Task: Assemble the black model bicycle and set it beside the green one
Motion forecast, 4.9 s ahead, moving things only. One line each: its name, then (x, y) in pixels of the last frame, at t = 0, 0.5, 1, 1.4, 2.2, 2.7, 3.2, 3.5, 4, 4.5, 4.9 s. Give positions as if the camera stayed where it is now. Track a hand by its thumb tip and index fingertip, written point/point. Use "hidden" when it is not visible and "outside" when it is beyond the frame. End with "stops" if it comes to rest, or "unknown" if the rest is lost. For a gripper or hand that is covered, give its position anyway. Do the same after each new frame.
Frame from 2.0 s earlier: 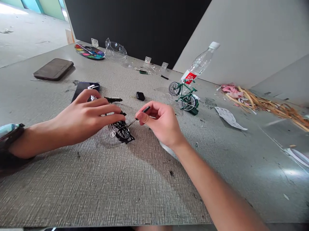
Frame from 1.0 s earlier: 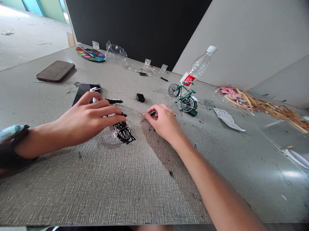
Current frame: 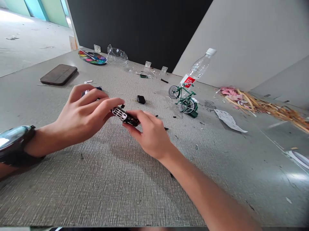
black model bicycle: (116, 112) (138, 98) (134, 103) (135, 105) (131, 101) (131, 102) (132, 104) (134, 106) (140, 115) stops
black miniature bicycle saddle: (166, 128) hidden hidden hidden (164, 123) (162, 125) (167, 98) (163, 100) (157, 99) (149, 103) (149, 102)
left hand: (109, 112)/(125, 103) (113, 108)/(104, 82) (127, 101)/(127, 95) (130, 97)/(130, 98) (124, 92)/(124, 96) (124, 92)/(125, 97) (126, 94)/(126, 99) (127, 97)/(127, 101) (132, 108)/(132, 110) stops
right hand: (125, 125)/(124, 115) (146, 108)/(148, 104) (147, 108)/(144, 104) (149, 108)/(148, 103) (164, 127)/(165, 125) (163, 126)/(162, 125) (171, 98)/(163, 92) (164, 98)/(167, 97) (159, 100)/(154, 93) (152, 106)/(146, 99) (154, 105)/(147, 99)

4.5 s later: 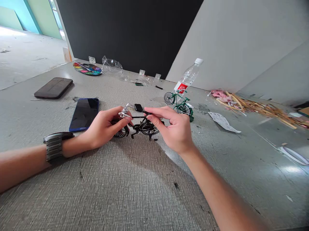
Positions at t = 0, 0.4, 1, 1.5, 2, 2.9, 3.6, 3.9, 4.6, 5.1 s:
black model bicycle: (137, 125) (137, 125) (135, 125) (130, 115) (130, 115) (134, 126) (133, 127) (129, 129) (140, 127) (139, 127)
black miniature bicycle saddle: (147, 113) (147, 112) (144, 115) (135, 100) (136, 99) hidden hidden hidden (151, 120) (151, 121)
tiny black handlebar grip: (155, 140) (155, 140) (155, 140) (155, 140) (150, 134) (134, 118) (133, 121) (133, 121) (135, 123) (134, 124)
left hand: (131, 119)/(130, 120) (131, 118)/(130, 120) (131, 117)/(130, 120) (124, 106)/(124, 110) (123, 104)/(125, 111) (128, 117)/(133, 116) (129, 118)/(130, 121) (130, 121)/(131, 125) (130, 120)/(134, 120) (131, 121)/(134, 121)
right hand: (150, 116)/(144, 109) (152, 115)/(145, 109) (142, 122)/(142, 112) (164, 110)/(166, 109) (161, 117)/(159, 117) (139, 121)/(134, 116) (137, 125)/(133, 119) (142, 129)/(123, 125) (178, 102)/(168, 96) (170, 122)/(169, 124)

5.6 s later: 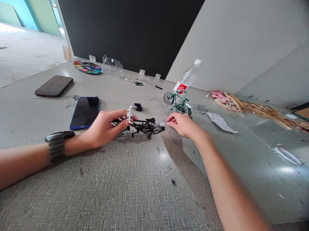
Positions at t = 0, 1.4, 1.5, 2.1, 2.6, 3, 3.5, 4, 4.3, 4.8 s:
black model bicycle: (139, 126) (140, 126) (140, 127) (137, 127) (139, 127) (143, 128) (144, 129) (163, 110) (173, 108) (172, 109)
black miniature bicycle saddle: (151, 120) (151, 121) (151, 121) hidden hidden hidden (154, 125) (162, 118) (167, 113) (176, 106)
tiny black handlebar grip: (168, 123) (162, 113) (160, 106) (139, 111) (136, 111) (137, 117) (135, 112) hidden hidden hidden
left hand: (130, 120)/(135, 120) (131, 120)/(135, 121) (131, 121)/(136, 121) (133, 124)/(138, 124) (131, 126)/(133, 131) (132, 134)/(135, 137) (131, 126)/(137, 127) (130, 122)/(131, 104) (131, 124)/(132, 115) (128, 115)/(126, 116)
right hand: (168, 123)/(168, 123) (164, 112)/(161, 114) (163, 107)/(159, 106) (144, 111)/(140, 110) (133, 118)/(134, 109) (135, 117)/(133, 112) (141, 139)/(144, 113) (168, 106)/(164, 106) (181, 104)/(177, 103) (190, 101)/(185, 106)

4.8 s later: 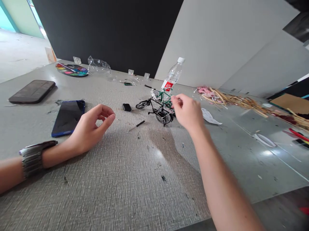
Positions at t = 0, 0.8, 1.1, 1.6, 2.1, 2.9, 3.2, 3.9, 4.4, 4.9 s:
black model bicycle: (155, 109) (155, 109) (155, 109) (156, 104) (153, 103) (149, 103) (149, 102) (148, 97) (143, 93) (143, 93)
left hand: (114, 116)/(112, 117) (115, 116)/(113, 118) (115, 116)/(113, 119) (116, 117)/(114, 121) (116, 119)/(114, 122) (117, 121)/(116, 124) (117, 122)/(116, 124) stops
right hand: (174, 98)/(171, 103) (182, 128)/(179, 126) (166, 132)/(165, 129) (162, 111)/(168, 114) (156, 111)/(163, 110) (147, 108)/(152, 106) (146, 109)/(153, 110) (156, 109)/(157, 100) (156, 112)/(151, 112) (148, 108)/(145, 108)

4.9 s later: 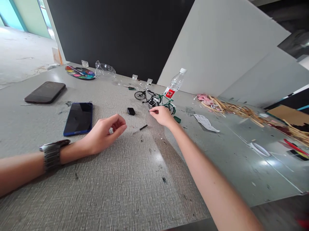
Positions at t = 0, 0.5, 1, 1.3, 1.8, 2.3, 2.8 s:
small black plastic box: (131, 111) (131, 111) (132, 114) (135, 118) (157, 98) stops
right hand: (151, 113)/(148, 112) (143, 114)/(139, 108) (132, 116)/(127, 108) (130, 123)/(130, 117) (157, 99)/(155, 95) (156, 100)/(155, 97) (155, 100)/(155, 98)

